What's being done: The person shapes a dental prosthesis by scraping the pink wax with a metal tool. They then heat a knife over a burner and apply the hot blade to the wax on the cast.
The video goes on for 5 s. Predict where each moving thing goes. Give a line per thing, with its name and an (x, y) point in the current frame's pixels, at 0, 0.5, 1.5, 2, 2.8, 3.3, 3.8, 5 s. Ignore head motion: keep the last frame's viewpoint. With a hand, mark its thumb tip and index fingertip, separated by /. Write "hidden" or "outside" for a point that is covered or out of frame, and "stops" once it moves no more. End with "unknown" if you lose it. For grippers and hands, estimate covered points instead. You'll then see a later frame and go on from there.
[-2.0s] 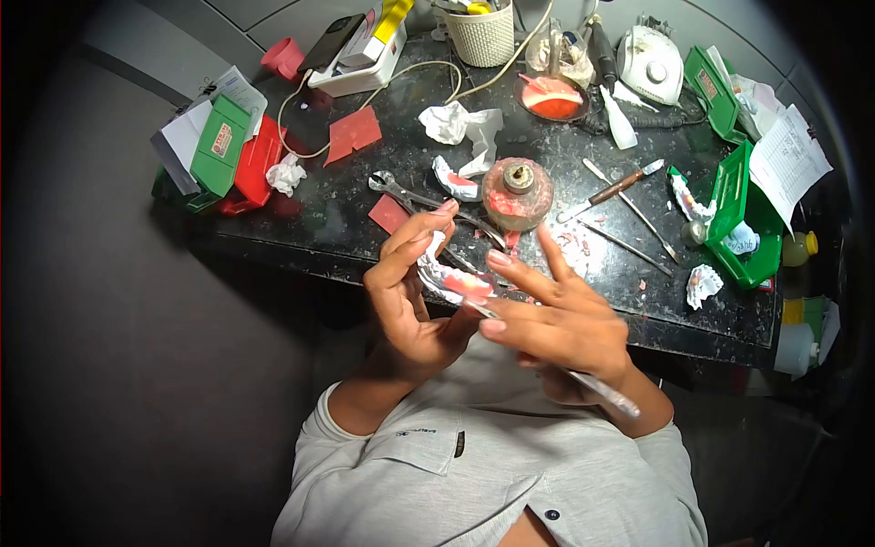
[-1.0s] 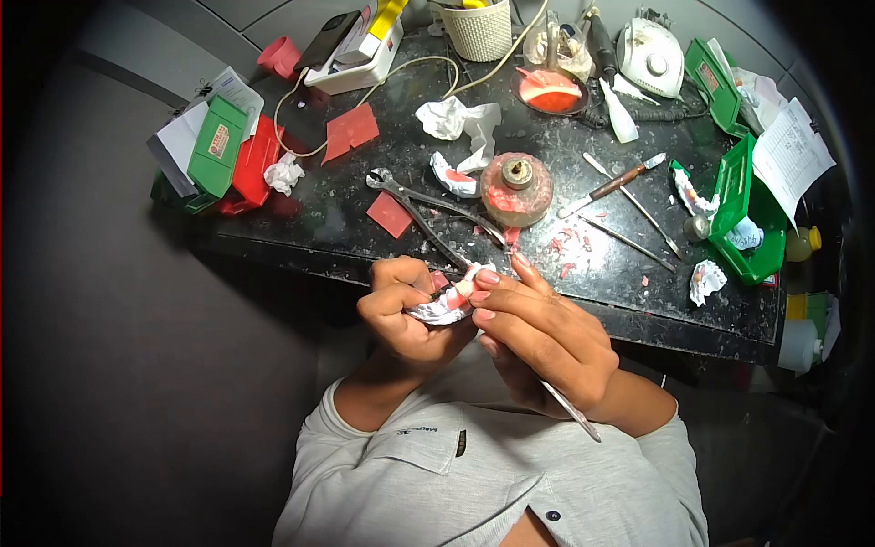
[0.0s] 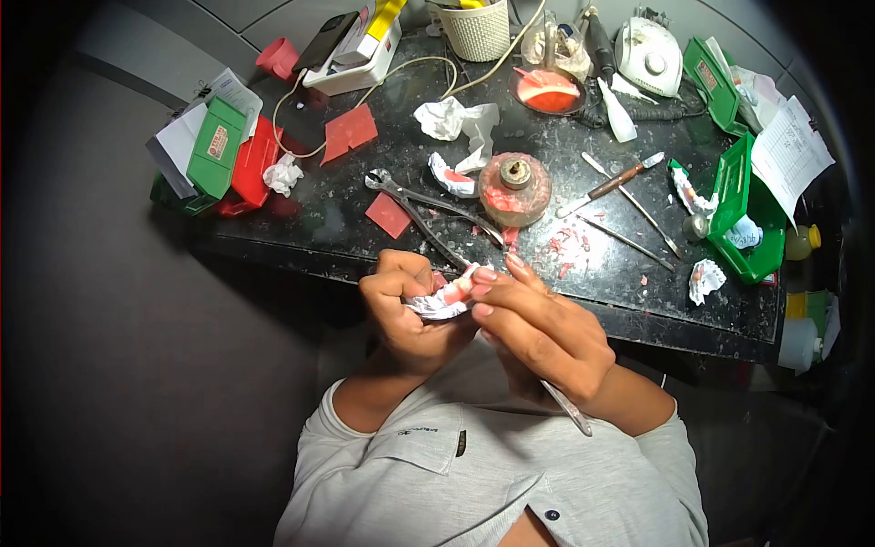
white dental cast with pink wax: (446, 298) (444, 296) (451, 304) (451, 305) (447, 300) (445, 300) (448, 309) (451, 339)
flat steel scalpel: (533, 372) (535, 369) (564, 305) (562, 302) (559, 347) (549, 356) (563, 349) (568, 339)
left hand: (494, 295)/(416, 283) (493, 293)/(416, 282) (488, 313)/(433, 270) (490, 315)/(435, 271) (490, 326)/(432, 267) (485, 320)/(429, 269) (481, 337)/(434, 272) (453, 390)/(475, 308)
right hand: (487, 326)/(484, 304) (483, 325)/(484, 306) (506, 303)/(498, 289) (506, 306)/(493, 293) (496, 324)/(494, 306) (499, 324)/(488, 309) (500, 332)/(494, 316) (501, 352)/(497, 344)

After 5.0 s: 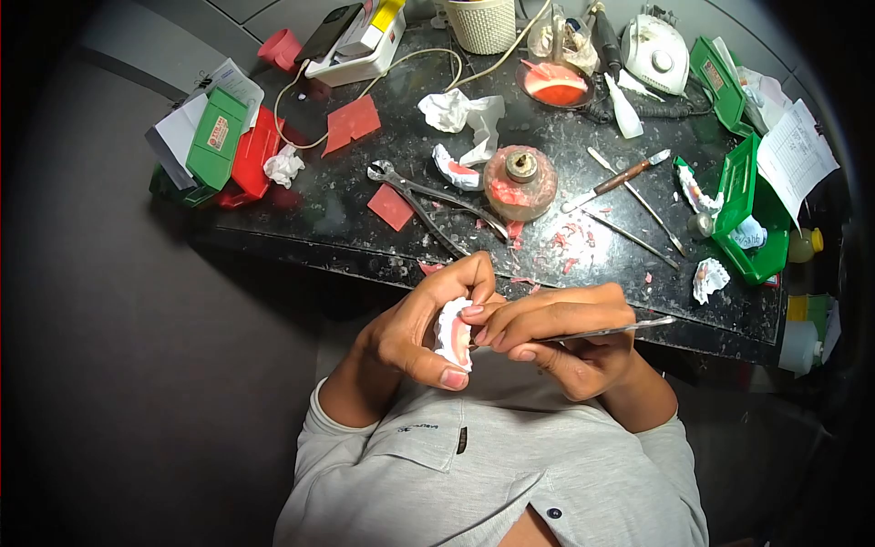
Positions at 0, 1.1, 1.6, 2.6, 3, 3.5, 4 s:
white dental cast with pink wax: (455, 334) (457, 302) (453, 312) (454, 313) (454, 330) (455, 333) (454, 297)
flat steel scalpel: (574, 335) (606, 296) (571, 355) (574, 358) (577, 349) (573, 350) (624, 283)
left hand: (457, 386)/(479, 302) (493, 335)/(439, 264) (495, 352)/(436, 272) (485, 352)/(441, 268) (461, 384)/(468, 293) (466, 386)/(467, 298) (497, 311)/(428, 264)
right hand: (506, 348)/(503, 340) (542, 305)/(549, 285) (512, 337)/(506, 319) (503, 340)/(500, 321) (508, 342)/(506, 327) (498, 354)/(496, 339) (589, 304)/(583, 276)

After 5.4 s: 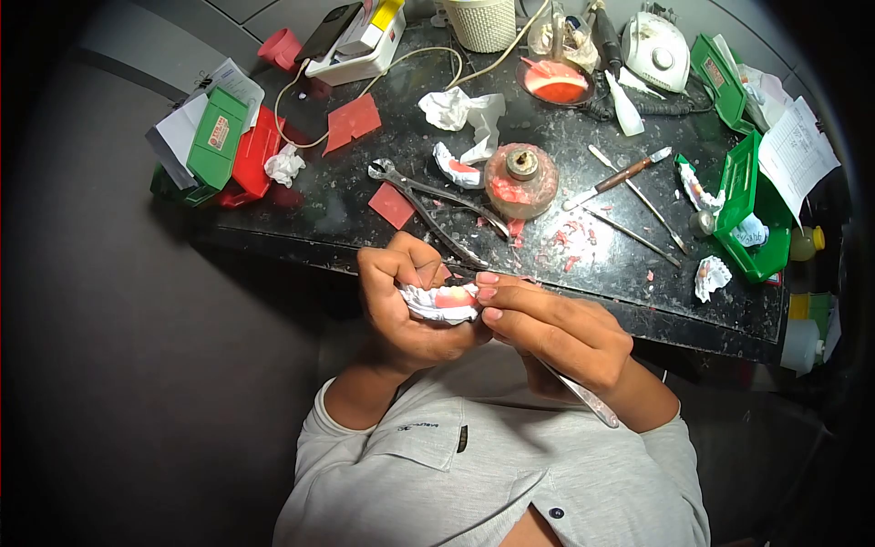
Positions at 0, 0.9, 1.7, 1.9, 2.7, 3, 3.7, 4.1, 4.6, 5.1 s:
white dental cast with pink wax: (442, 304) (446, 310) (446, 308) (450, 306) (447, 307) (447, 306) (451, 317) (452, 318) (453, 321) (446, 312)
flat steel scalpel: (547, 366) (553, 367) (564, 358) (579, 331) (573, 341) (578, 333) (574, 303) (572, 298) (570, 296) (565, 342)
left hand: (502, 321)/(411, 274) (507, 328)/(411, 291) (503, 318)/(413, 285) (506, 316)/(416, 279) (498, 313)/(419, 277) (494, 316)/(416, 271) (490, 349)/(435, 273) (489, 353)/(440, 274) (489, 355)/(443, 278) (497, 331)/(421, 275)
right hand: (511, 331)/(496, 307) (496, 327)/(490, 310) (510, 321)/(504, 310) (525, 305)/(515, 293) (509, 320)/(506, 304) (517, 317)/(513, 303) (524, 314)/(513, 309) (527, 312)/(514, 309) (530, 311)/(515, 310) (523, 339)/(493, 294)

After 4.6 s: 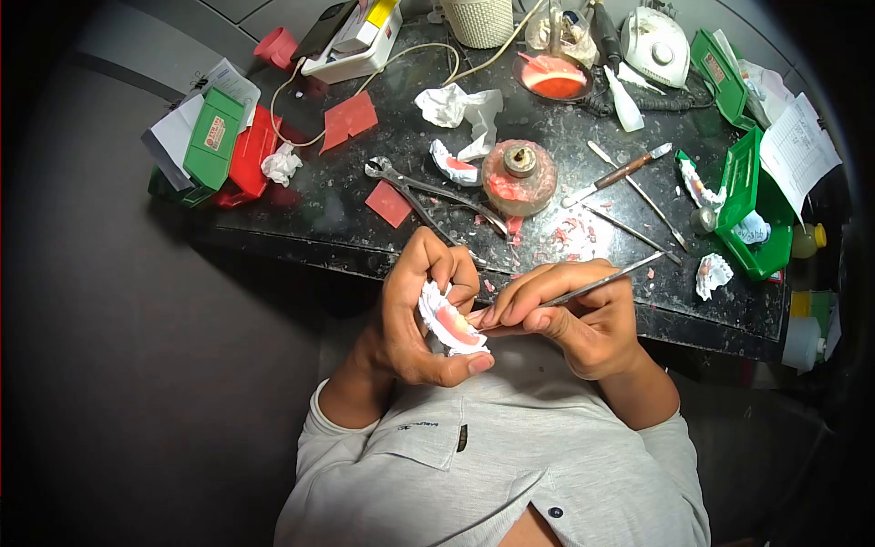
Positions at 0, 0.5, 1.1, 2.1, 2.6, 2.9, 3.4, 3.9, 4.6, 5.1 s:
white dental cast with pink wax: (450, 321) (443, 312) (453, 312) (444, 309) (443, 305) (442, 302) (444, 301) (455, 293) (454, 330) (449, 343)
flat steel scalpel: (569, 295) (563, 343) (602, 292) (548, 378) (549, 371) (549, 365) (548, 362) (572, 328) (560, 339) (562, 337)
left hand: (486, 355)/(440, 278) (495, 331)/(417, 275) (508, 318)/(426, 280) (494, 296)/(417, 291) (502, 307)/(416, 283) (509, 321)/(416, 280) (509, 318)/(419, 277) (507, 306)/(432, 262) (473, 376)/(459, 273) (456, 391)/(470, 290)
right hand: (528, 311)/(513, 310) (521, 340)/(490, 294) (554, 301)/(541, 261) (482, 335)/(480, 317) (483, 334)/(483, 313) (485, 334)/(484, 310) (483, 329)/(484, 306) (515, 302)/(513, 285) (495, 345)/(497, 324) (498, 347)/(498, 333)

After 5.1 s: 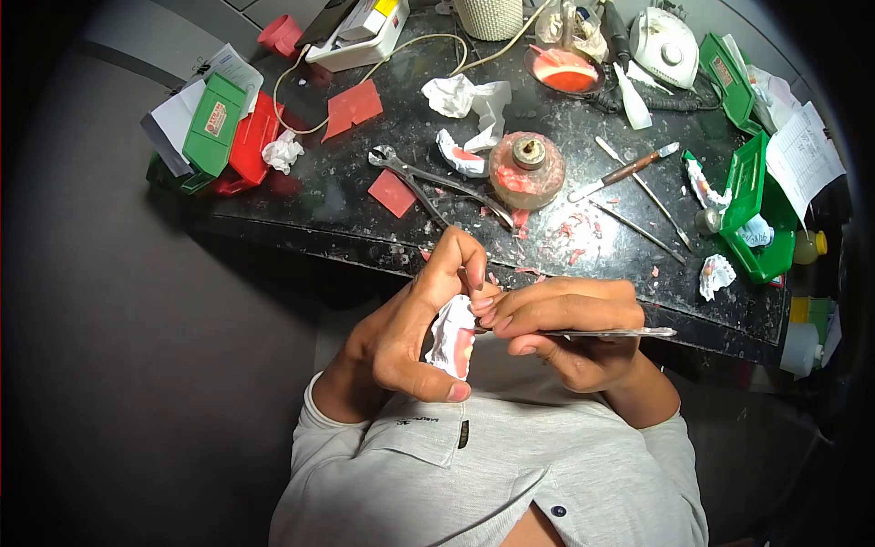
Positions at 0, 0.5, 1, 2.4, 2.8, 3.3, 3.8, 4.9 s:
white dental cast with pink wax: (454, 336) (452, 340) (455, 332) (439, 284) (454, 279) (479, 295) (475, 293) (395, 214)
flat steel scalpel: (571, 332) (568, 341) (566, 346) (603, 310) (584, 345) (605, 338) (603, 337) (637, 232)
left hand: (461, 386)/(477, 282) (454, 384)/(474, 280) (465, 378)/(470, 264) (397, 247)/(488, 282) (388, 230)/(496, 255) (464, 350)/(500, 242) (463, 327)/(495, 246) (398, 240)/(406, 179)
right hand: (505, 341)/(506, 327) (501, 347)/(504, 331) (501, 335)/(504, 319) (551, 291)/(560, 263) (529, 317)/(529, 295) (534, 330)/(533, 305) (525, 328)/(523, 316) (638, 256)/(664, 256)

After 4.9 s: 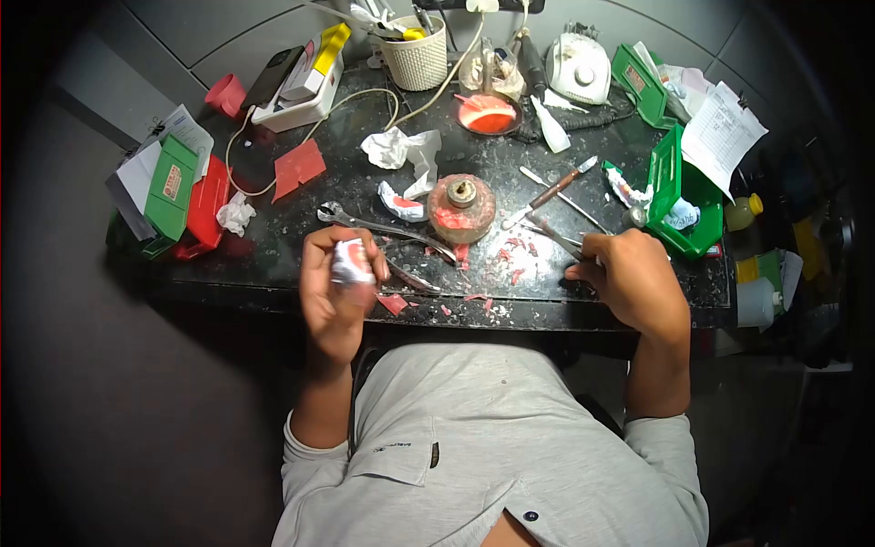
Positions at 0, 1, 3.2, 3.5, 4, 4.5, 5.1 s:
white dental cast with pink wax: (353, 263) (373, 241) (379, 226) (379, 227) (378, 229) (378, 229) (384, 233)
flat steel scalpel: (563, 242) (549, 255) stops
wooden-handled wax knife: (551, 191) (575, 154) (598, 124) (552, 133) (589, 189) (576, 165) (543, 157)
left hand: (360, 284)/(358, 230) (398, 233)/(355, 211) (423, 248)/(354, 179) (422, 246)/(356, 179) (420, 247)/(356, 179) (420, 247)/(354, 181) (423, 254)/(362, 185)
right hand: (572, 263)/(597, 258) (581, 149)/(598, 140) (604, 116)/(605, 106) (595, 121)/(598, 101) (579, 151)/(579, 148) (589, 139)/(596, 145) (584, 142)/(580, 127)

